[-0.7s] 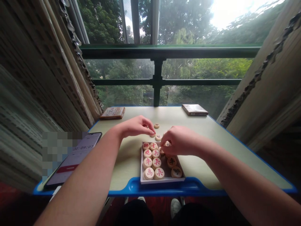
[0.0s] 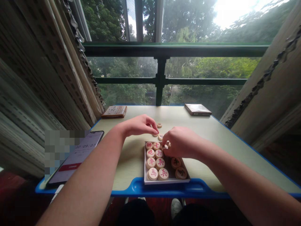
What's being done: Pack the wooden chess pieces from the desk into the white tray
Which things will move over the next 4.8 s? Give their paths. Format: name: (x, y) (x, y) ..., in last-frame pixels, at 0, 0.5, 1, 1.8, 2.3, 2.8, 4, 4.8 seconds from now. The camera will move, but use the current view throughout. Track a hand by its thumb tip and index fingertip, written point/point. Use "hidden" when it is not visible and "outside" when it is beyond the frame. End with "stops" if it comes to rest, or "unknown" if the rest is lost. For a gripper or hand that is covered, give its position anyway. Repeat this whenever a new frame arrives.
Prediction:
round wooden chess piece: hidden hidden hidden hidden hidden hidden (151, 126) (164, 122)
left hand: (157, 134)/(158, 134) (156, 130)/(155, 130) (153, 130)/(156, 124) (155, 133)/(156, 127) (154, 132)/(157, 128) (158, 133)/(158, 129) (156, 131)/(155, 126) (169, 128)/(162, 121)
right hand: (168, 150)/(163, 147) (167, 147)/(164, 145) (170, 132)/(166, 130) (173, 135)/(167, 130) (173, 134)/(168, 131) (171, 135)/(169, 131) (178, 130)/(173, 128) (166, 125)/(164, 128)

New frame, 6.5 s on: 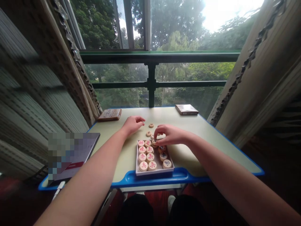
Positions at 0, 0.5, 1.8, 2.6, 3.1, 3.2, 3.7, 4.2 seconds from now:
left hand: (143, 124)/(145, 122) (142, 123)/(145, 122) (142, 123)/(144, 122) (150, 133)/(150, 130) stops
right hand: (156, 145)/(155, 140) (156, 144)/(155, 142) (157, 151)/(158, 156) (169, 129)/(166, 126) (167, 130)/(165, 126) (167, 130)/(164, 127) stops

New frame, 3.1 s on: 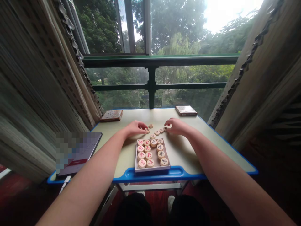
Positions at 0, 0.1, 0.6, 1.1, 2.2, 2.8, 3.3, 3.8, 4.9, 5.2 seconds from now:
round wooden chess piece: (166, 129) (164, 127) (165, 125) (163, 128) (152, 143) (151, 148) (154, 151) (154, 150) stops
right hand: (165, 129)/(164, 126) (165, 129)/(163, 127) (165, 129)/(161, 125) (164, 131)/(161, 126) (153, 146)/(150, 141) (154, 152)/(151, 146) (155, 151)/(155, 155) (155, 153)/(153, 156) (156, 152)/(156, 151) (155, 151)/(157, 150)

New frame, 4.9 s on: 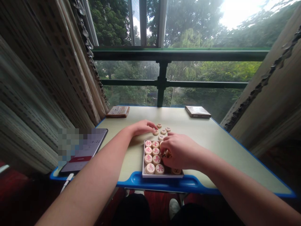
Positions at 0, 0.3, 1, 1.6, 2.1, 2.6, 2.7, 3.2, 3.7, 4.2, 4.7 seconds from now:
round wooden chess piece: (168, 129) (168, 129) (168, 129) (168, 129) (168, 129) (168, 129) (168, 130) (170, 128) (164, 139) (163, 150) (163, 151)
left hand: (156, 133)/(158, 131) (151, 133)/(158, 125) (152, 133)/(158, 124) (153, 132)/(157, 126) (153, 133)/(158, 127) (157, 135)/(157, 131) stops
right hand: (167, 158)/(166, 157) (166, 157)/(167, 155) (165, 156)/(167, 153) (165, 155)/(163, 154) (166, 147)/(164, 148) (169, 128)/(167, 125) (168, 128)/(167, 127) (171, 129)/(169, 127) (167, 141)/(162, 138) (168, 155)/(161, 150) (168, 155)/(161, 151)

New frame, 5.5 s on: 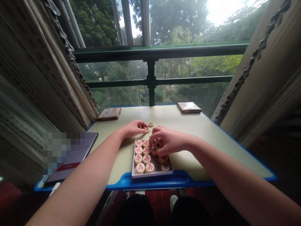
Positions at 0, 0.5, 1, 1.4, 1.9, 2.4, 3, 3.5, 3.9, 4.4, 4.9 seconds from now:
round wooden chess piece: (155, 130) (155, 130) (155, 130) (155, 130) (158, 130) (154, 153) (154, 158) stops
round wooden chess piece: (147, 129) (147, 130) (147, 130) (148, 130) (148, 130) (148, 131) (148, 132) (148, 132) (148, 132) (151, 126) (155, 128)
left hand: (149, 132)/(149, 129) (149, 131)/(149, 129) (149, 131)/(150, 129) (149, 132)/(149, 129) (150, 133)/(150, 129) (149, 135)/(150, 131) (149, 135)/(150, 131) (149, 134)/(150, 131) (149, 134)/(151, 131) (151, 129)/(151, 124) (151, 132)/(154, 126)
right hand: (159, 152)/(151, 149) (157, 152)/(154, 153) (155, 161)/(162, 163) (156, 128)/(153, 129) (158, 131)/(158, 128) (158, 157)/(151, 152) (160, 160)/(151, 157) (160, 158)/(154, 160) (160, 158)/(157, 165) (156, 131)/(153, 128) (154, 133)/(153, 128)

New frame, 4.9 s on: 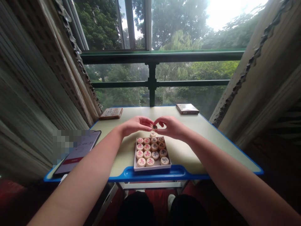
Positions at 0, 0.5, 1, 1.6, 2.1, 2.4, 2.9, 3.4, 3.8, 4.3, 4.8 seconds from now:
round wooden chess piece: (155, 127) (154, 152) stops
left hand: (152, 129)/(154, 125) (151, 126)/(153, 124) (151, 127)/(153, 124) (151, 125)/(153, 124) (151, 123)/(151, 124) (151, 124)/(151, 124) (151, 124)/(151, 125) (151, 126)/(151, 125) (151, 129)/(151, 126) (154, 126)/(153, 123) (153, 127)/(153, 124)
right hand: (155, 130)/(154, 126) (158, 157)/(155, 150) (158, 157)/(156, 150) (157, 154)/(155, 156) (160, 160)/(161, 165) (159, 164)/(157, 167) (159, 162)/(158, 167) (160, 148)/(157, 149) (160, 128)/(155, 130) (155, 126)/(153, 123) (154, 128)/(152, 124)

